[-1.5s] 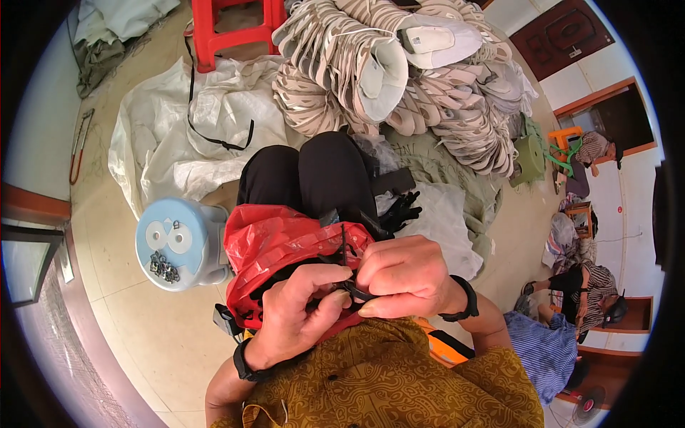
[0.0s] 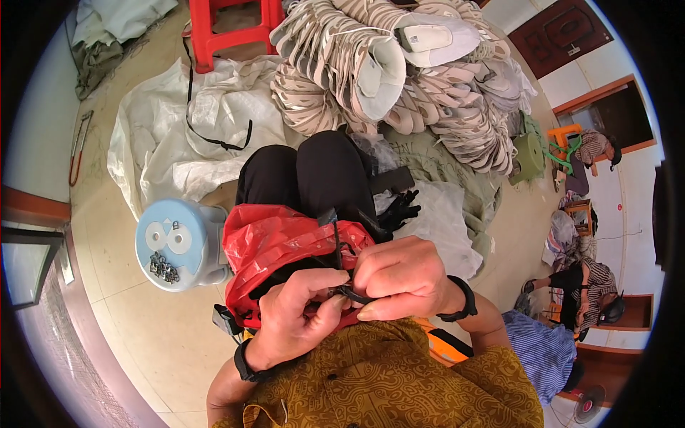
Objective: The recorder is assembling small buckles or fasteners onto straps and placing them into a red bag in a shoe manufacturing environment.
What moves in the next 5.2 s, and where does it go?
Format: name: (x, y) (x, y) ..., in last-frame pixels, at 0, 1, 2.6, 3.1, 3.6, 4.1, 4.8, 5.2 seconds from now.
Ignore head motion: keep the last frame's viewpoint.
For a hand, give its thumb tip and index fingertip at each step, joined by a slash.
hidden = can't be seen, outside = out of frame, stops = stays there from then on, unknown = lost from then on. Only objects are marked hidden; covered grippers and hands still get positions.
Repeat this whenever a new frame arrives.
black strap with metal buckle: (349, 291) (349, 291) (344, 290) (336, 309) (333, 312) (325, 293) (346, 272) (342, 277)
left hand: (341, 296)/(337, 276) (338, 298)/(337, 274) (335, 295)/(338, 278) (332, 302)/(334, 285) (334, 306)/(340, 288) (322, 297)/(330, 279) (333, 275)/(351, 253) (330, 269)/(339, 247)
right hand: (360, 316)/(385, 299) (358, 316)/(382, 299) (356, 318)/(376, 315) (343, 315)/(345, 296) (343, 311)/(352, 299) (345, 296)/(342, 285) (355, 272)/(357, 256) (346, 282)/(340, 265)

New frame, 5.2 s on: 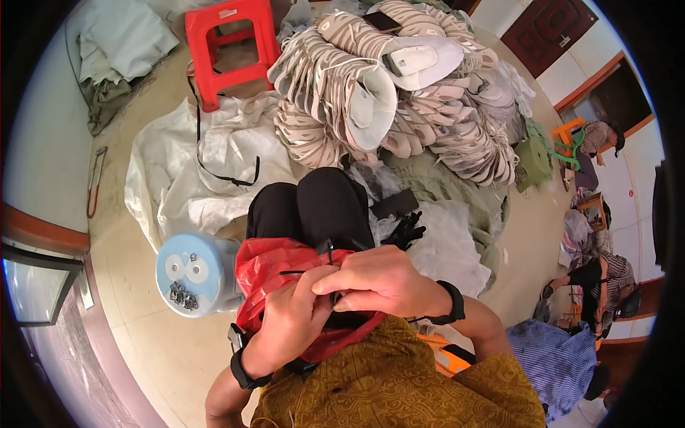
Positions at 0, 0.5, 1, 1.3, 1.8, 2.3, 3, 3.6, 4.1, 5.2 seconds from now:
black strap with metal buckle: (335, 299) (328, 309) (330, 308) (332, 313) (340, 316) (334, 297) (337, 308) (337, 318) (345, 309) (351, 297)
left hand: (327, 293)/(332, 273) (338, 316)/(339, 294) (346, 319)/(331, 299) (349, 324)/(333, 304) (347, 316)/(334, 302) (344, 313)/(327, 294) (344, 321)/(335, 303) (350, 334)/(340, 310) (356, 334)/(353, 310) (360, 323)/(363, 309)
right hand: (338, 303)/(330, 288) (359, 322)/(347, 314) (354, 307)/(353, 307) (353, 310)/(353, 299) (348, 305)/(339, 294) (346, 302)/(340, 294) (353, 318)/(344, 300) (357, 334)/(348, 312) (367, 344)/(355, 314) (369, 337)/(376, 311)

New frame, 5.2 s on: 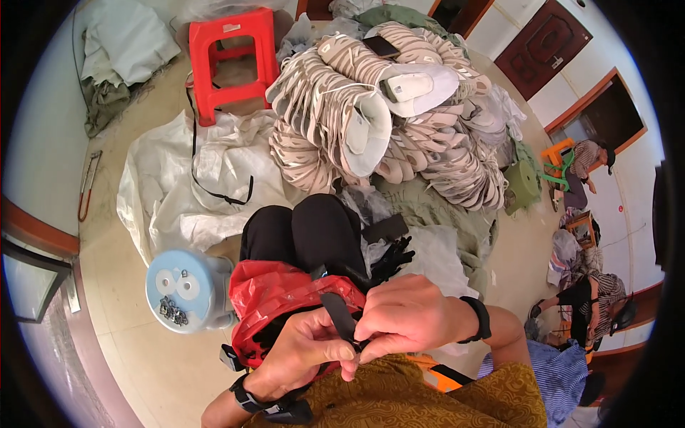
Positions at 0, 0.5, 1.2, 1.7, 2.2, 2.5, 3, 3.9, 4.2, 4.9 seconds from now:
black strap with metal buckle: (345, 323) (344, 325) (349, 328) (348, 329) (355, 347) (360, 356) (361, 351) (352, 339) (401, 301) hidden
left hand: (354, 348)/(356, 334) (343, 351)/(356, 341) (346, 339)/(355, 336) (364, 347)/(349, 312) (367, 360)/(354, 343) (365, 368)/(358, 357) (362, 362)/(358, 345) (342, 343)/(346, 342) (385, 313)/(389, 316) (287, 335)/(292, 320)
right hand: (362, 360)/(369, 337) (365, 365)/(355, 341) (359, 355)/(377, 333) (356, 334)/(363, 318) (365, 344)/(366, 328) (368, 345)/(370, 328) (368, 349)/(368, 334) (372, 335)/(361, 311) (398, 317)/(398, 296) (421, 265)/(422, 252)

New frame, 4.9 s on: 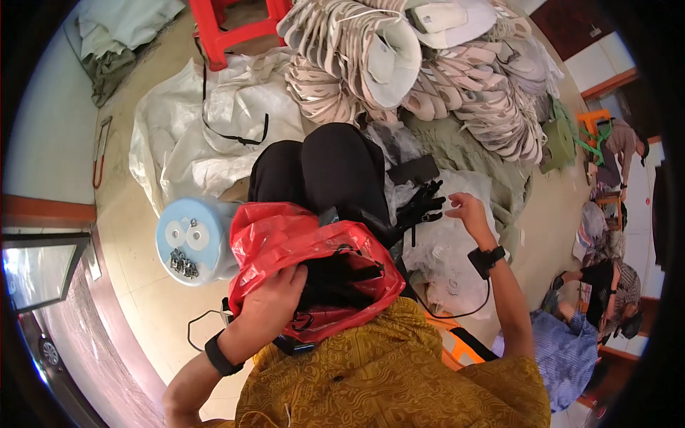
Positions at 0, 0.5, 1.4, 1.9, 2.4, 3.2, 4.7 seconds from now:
black strap: hidden (345, 277) (319, 287) (325, 285) (320, 281) (322, 275) (333, 281)
left hand: (295, 288)/(301, 271) (298, 298)/(301, 290) (308, 284)/(305, 267) (312, 285)/(324, 292) (227, 281)/(244, 279) (201, 287)/(200, 287) (200, 269)/(197, 268)
right hand: (451, 212)/(452, 198) (379, 281)/(373, 263) (338, 300)/(317, 270) (324, 303)/(308, 276) (321, 287)/(327, 270) (329, 285)/(329, 273) (335, 292)/(336, 280)

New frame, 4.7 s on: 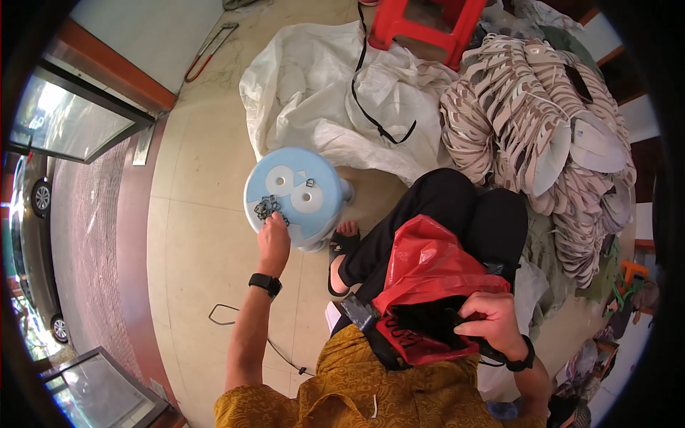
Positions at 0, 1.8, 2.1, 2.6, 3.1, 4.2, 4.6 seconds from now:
black strap: (460, 320) (463, 329) (460, 334) (485, 327) (494, 333) (479, 340) (484, 337)
small metal buckle: (274, 215) (463, 316) (460, 329) (483, 308) (485, 318) (471, 327) (477, 323)
left hand: (279, 226)/(277, 223) (455, 325)/(462, 309) (451, 329)/(463, 312) (480, 308)/(484, 297) (477, 318)/(484, 308) (467, 323)/(473, 316) (479, 324)/(483, 317)
right hand: (458, 330)/(464, 321) (463, 347)/(462, 315) (460, 344)/(469, 317) (484, 342)/(491, 307) (496, 341)/(498, 318) (482, 350)/(474, 321) (483, 343)/(476, 311)

